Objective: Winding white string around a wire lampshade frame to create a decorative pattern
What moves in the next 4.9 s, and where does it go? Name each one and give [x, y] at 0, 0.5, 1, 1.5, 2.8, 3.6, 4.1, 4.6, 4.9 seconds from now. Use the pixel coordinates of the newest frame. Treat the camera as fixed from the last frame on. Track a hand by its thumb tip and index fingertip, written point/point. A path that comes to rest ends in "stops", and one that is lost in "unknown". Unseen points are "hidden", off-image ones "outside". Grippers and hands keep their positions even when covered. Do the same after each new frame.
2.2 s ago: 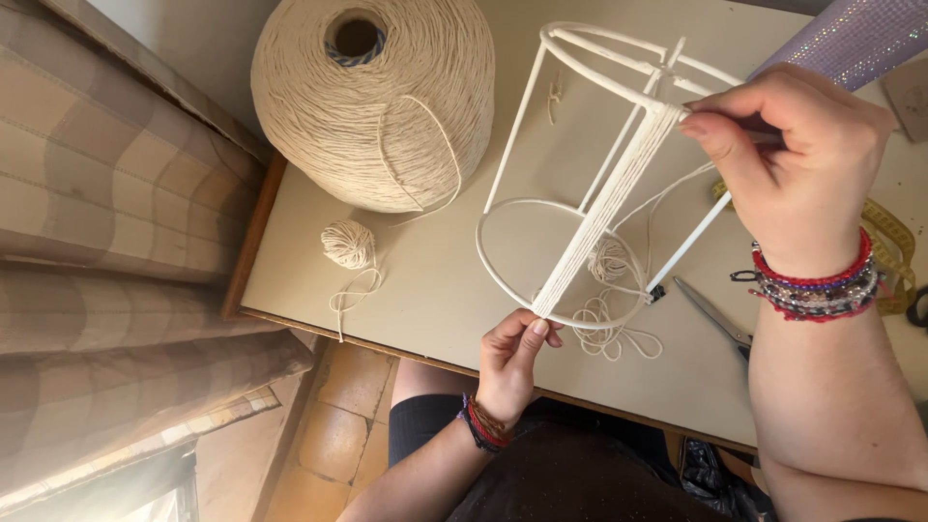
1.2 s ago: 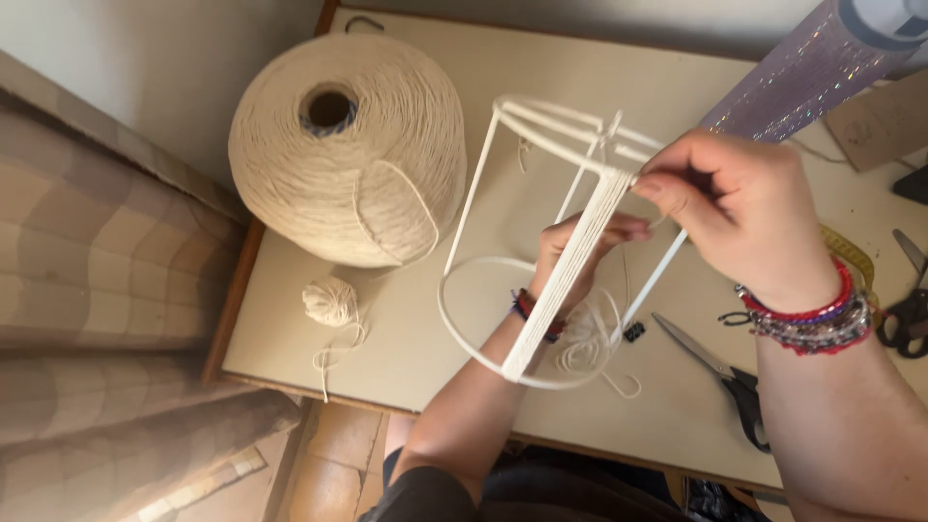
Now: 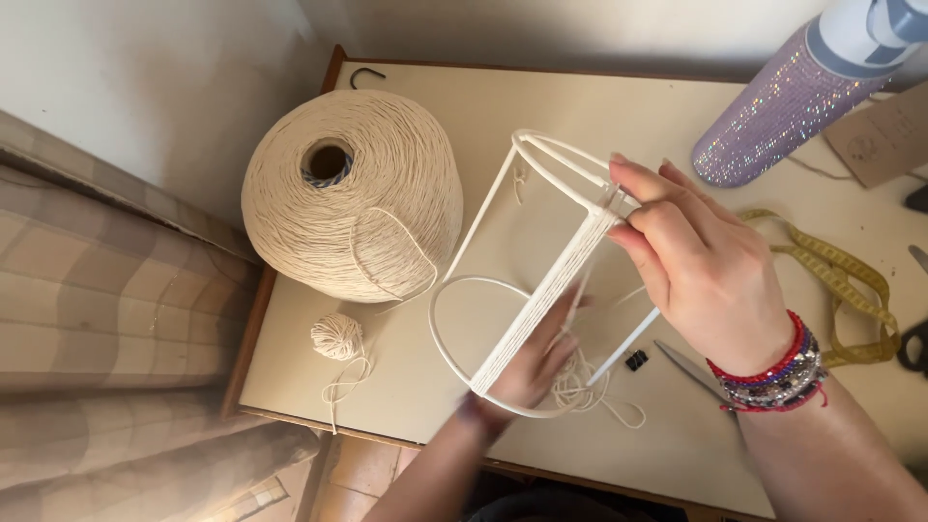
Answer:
white wire lampshade frame: [548, 268] [548, 296] [555, 313] [542, 279] [543, 281] [542, 286] [538, 280] [530, 278] [527, 278]
left hand: [571, 339]/[577, 282] [530, 225]/[532, 199] [606, 233]/[591, 246] [590, 412]/[622, 412] [540, 422]/[549, 435] [543, 427]/[551, 411] [539, 429]/[552, 417] [524, 425]/[540, 414] [522, 426]/[536, 415]
right hand: [618, 223]/[646, 234] [590, 250]/[613, 255] [587, 268]/[595, 250] [585, 205]/[580, 201] [605, 198]/[601, 197] [619, 224]/[599, 200] [651, 285]/[651, 288] [672, 396]/[645, 375] [647, 208]/[654, 197]

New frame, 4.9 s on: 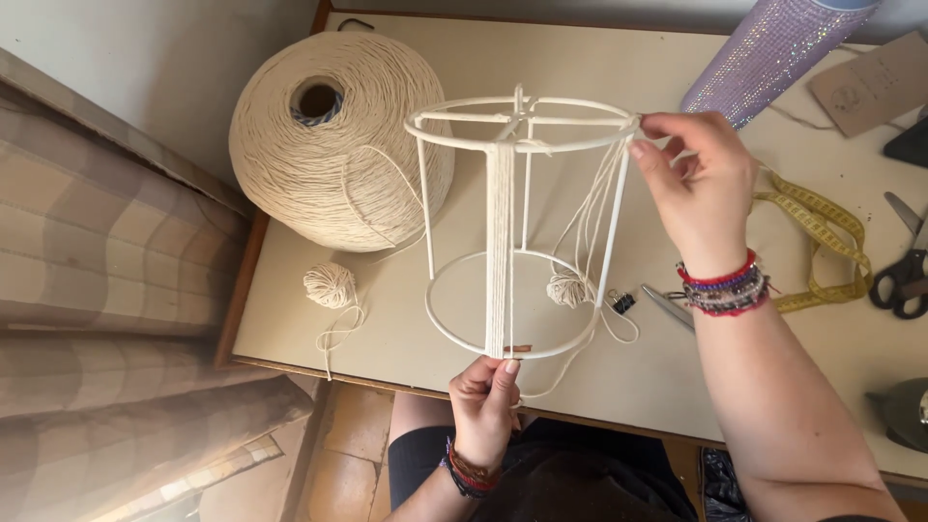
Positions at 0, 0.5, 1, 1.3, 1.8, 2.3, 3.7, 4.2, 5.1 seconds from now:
white wire lampshade frame: [518, 220] [509, 222] [512, 222] [512, 222] [509, 220] [520, 213] [527, 221] [519, 234] [528, 240]
left hand: [513, 363]/[527, 353] [509, 362]/[524, 354] [505, 362]/[521, 356] [504, 362]/[519, 355] [504, 358]/[520, 351] [521, 359]/[523, 358] [490, 385]/[506, 381] [529, 160]/[526, 173] [555, 177]/[523, 215]
right hand: [636, 138]/[644, 126] [633, 145]/[637, 145] [639, 326]/[625, 317] [627, 128]/[626, 151] [645, 316]/[634, 319] [527, 346]/[525, 332] [529, 367]/[530, 361] [561, 298]/[551, 303] [542, 212]/[536, 145]

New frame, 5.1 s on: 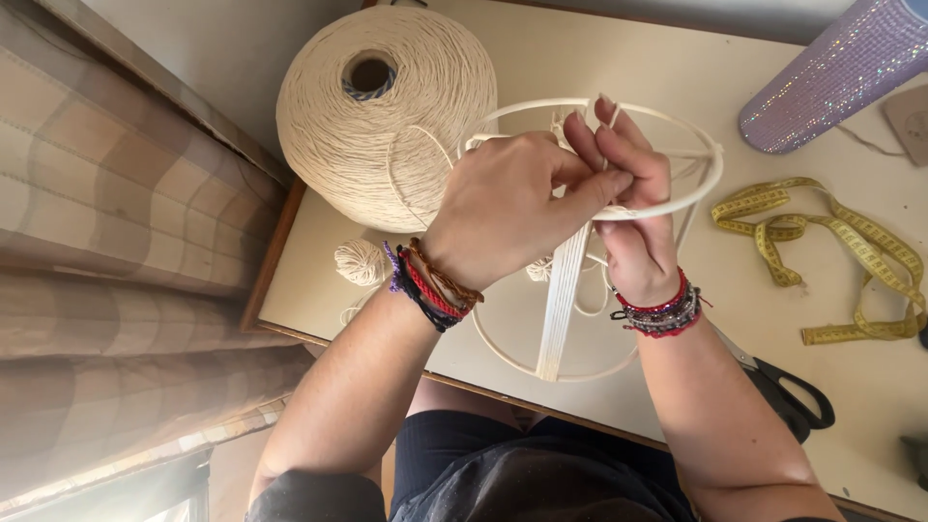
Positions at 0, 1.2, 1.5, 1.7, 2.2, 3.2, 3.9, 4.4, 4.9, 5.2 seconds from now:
white wire lampshade frame: [580, 239] [591, 243] [591, 243] [595, 238] [589, 228] [593, 231] [590, 233] [582, 222] [564, 227] [559, 226]
left hand: [621, 177]/[577, 213] [633, 185]/[623, 186] [628, 183]/[622, 187] [622, 245]/[622, 244] [581, 418]/[570, 411] [549, 371]/[553, 367] [541, 372]/[547, 377] [522, 356]/[531, 359] stops
right hand: [596, 212]/[602, 142] [655, 232]/[639, 206] [657, 230]/[641, 204] [662, 226]/[641, 202] [675, 175]/[658, 152] [706, 179]/[703, 175] [713, 207]/[712, 201] [666, 270]/[679, 259] [721, 274]/[724, 262] [652, 317]/[656, 311]

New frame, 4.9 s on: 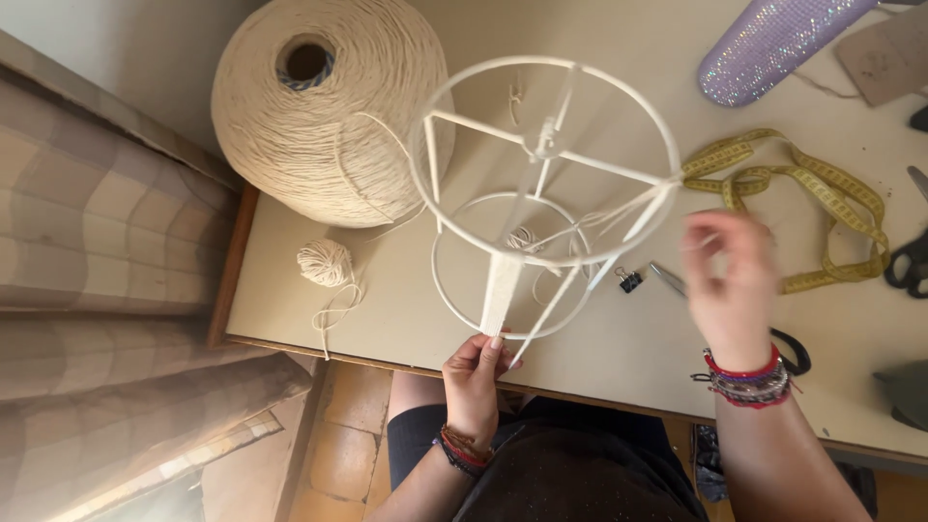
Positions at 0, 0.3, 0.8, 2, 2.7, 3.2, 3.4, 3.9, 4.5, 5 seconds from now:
small ball of white string: [519, 241] [519, 241] [519, 241] [519, 241] [519, 241] [506, 249] [528, 235] [540, 253] [671, 360] [574, 360]
black binder clip: [629, 281] [627, 281] [587, 288] [519, 263] [532, 264] [528, 274] [514, 298] [478, 302] stops
left hand: [498, 339]/[508, 341] [496, 340]/[506, 337] [500, 341]/[510, 336] [503, 340]/[511, 335] [493, 338]/[501, 335] [496, 333]/[505, 341] [492, 335]/[499, 331] [403, 291]/[396, 263] [658, 390]/[673, 292] [588, 366]/[583, 314]
right hand: [690, 235]/[691, 223] [628, 285]/[631, 278] [637, 277]/[629, 270] [555, 253]/[589, 234] [556, 311]/[538, 286] [513, 258]/[501, 231] [517, 254]/[524, 216] [540, 278]/[542, 233] [642, 360]/[645, 317] [662, 320]/[650, 329]

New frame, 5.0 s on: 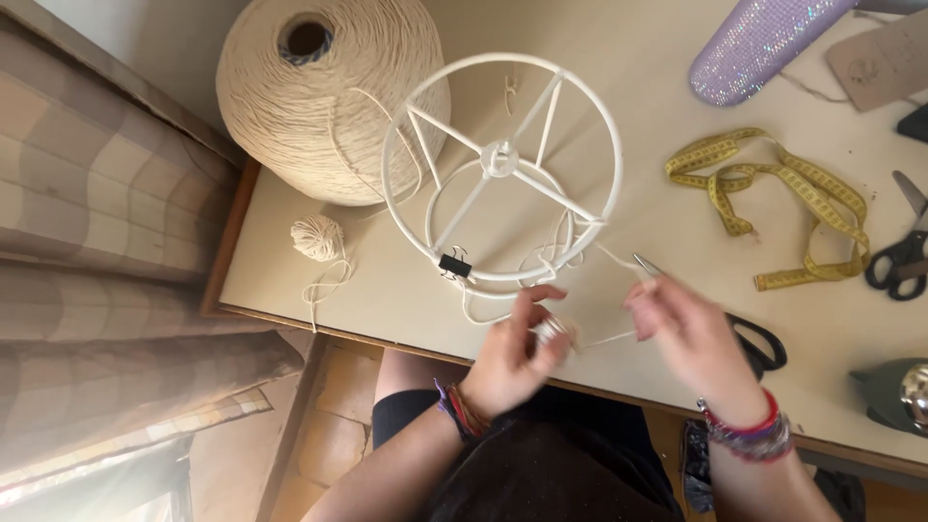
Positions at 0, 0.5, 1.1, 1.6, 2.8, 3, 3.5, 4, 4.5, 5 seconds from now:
white wire lampshade frame: [499, 186] [495, 181] [517, 170] [556, 197] stops
small ball of white string: [550, 334] [578, 337] [531, 217] [541, 250] [534, 239] [557, 237] [577, 237] [537, 309] [511, 355] [529, 314]
black binder clip: [455, 265] [455, 265] [451, 200] [481, 248] [464, 251] stops
left hand: [565, 343]/[563, 294] [589, 351]/[583, 322] [549, 257]/[538, 224] [495, 333]/[496, 319] [535, 271]/[548, 247] [585, 262]/[553, 189] [572, 250]/[584, 230] [568, 349]/[575, 332] [509, 360]/[537, 355] [547, 364]/[553, 361]
right hand: [639, 302]/[627, 311] [565, 246]/[557, 244] [597, 229]/[590, 240] [596, 291]/[587, 293] [523, 254]/[519, 236] [546, 258]/[541, 229] [618, 272]/[593, 265] [621, 309]/[593, 278] [722, 321]/[704, 315] [601, 313]/[591, 285]

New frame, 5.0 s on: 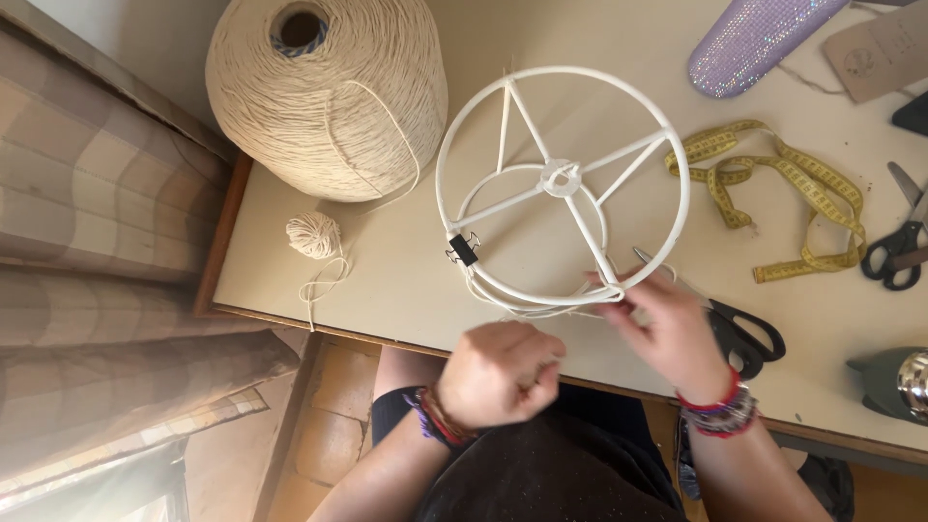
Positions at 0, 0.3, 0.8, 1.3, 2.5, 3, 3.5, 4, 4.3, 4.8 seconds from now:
white wire lampshade frame: [552, 200] [538, 170] [552, 139] [549, 137] [560, 151] [561, 143] [584, 125] [617, 119] [618, 121] [626, 111]
small ball of white string: [532, 311] [541, 290] [554, 259] [558, 256] [558, 256] [558, 256] [558, 256] [566, 253] [560, 254] [510, 251]
black binder clip: [463, 249] [442, 188] [460, 105] [471, 87] [481, 174] [483, 147] [509, 96] [531, 79] [531, 79] [546, 60]
left hand: [551, 361]/[557, 357] [614, 376]/[628, 360] [596, 339]/[587, 274] [494, 282]/[500, 292] [547, 260]/[567, 248] [519, 259]/[539, 254] [518, 286]/[525, 263] [571, 272]/[546, 245] [573, 272]/[545, 249] [512, 265]/[500, 254]
right hand: [602, 308]/[592, 280] [573, 268]/[574, 266] [596, 205]/[599, 226] [609, 199]/[606, 219] [608, 239]/[603, 242] [612, 225]/[609, 231] [624, 201]/[621, 214] [641, 200]/[634, 219] [624, 204]/[622, 221] [632, 195]/[626, 214]

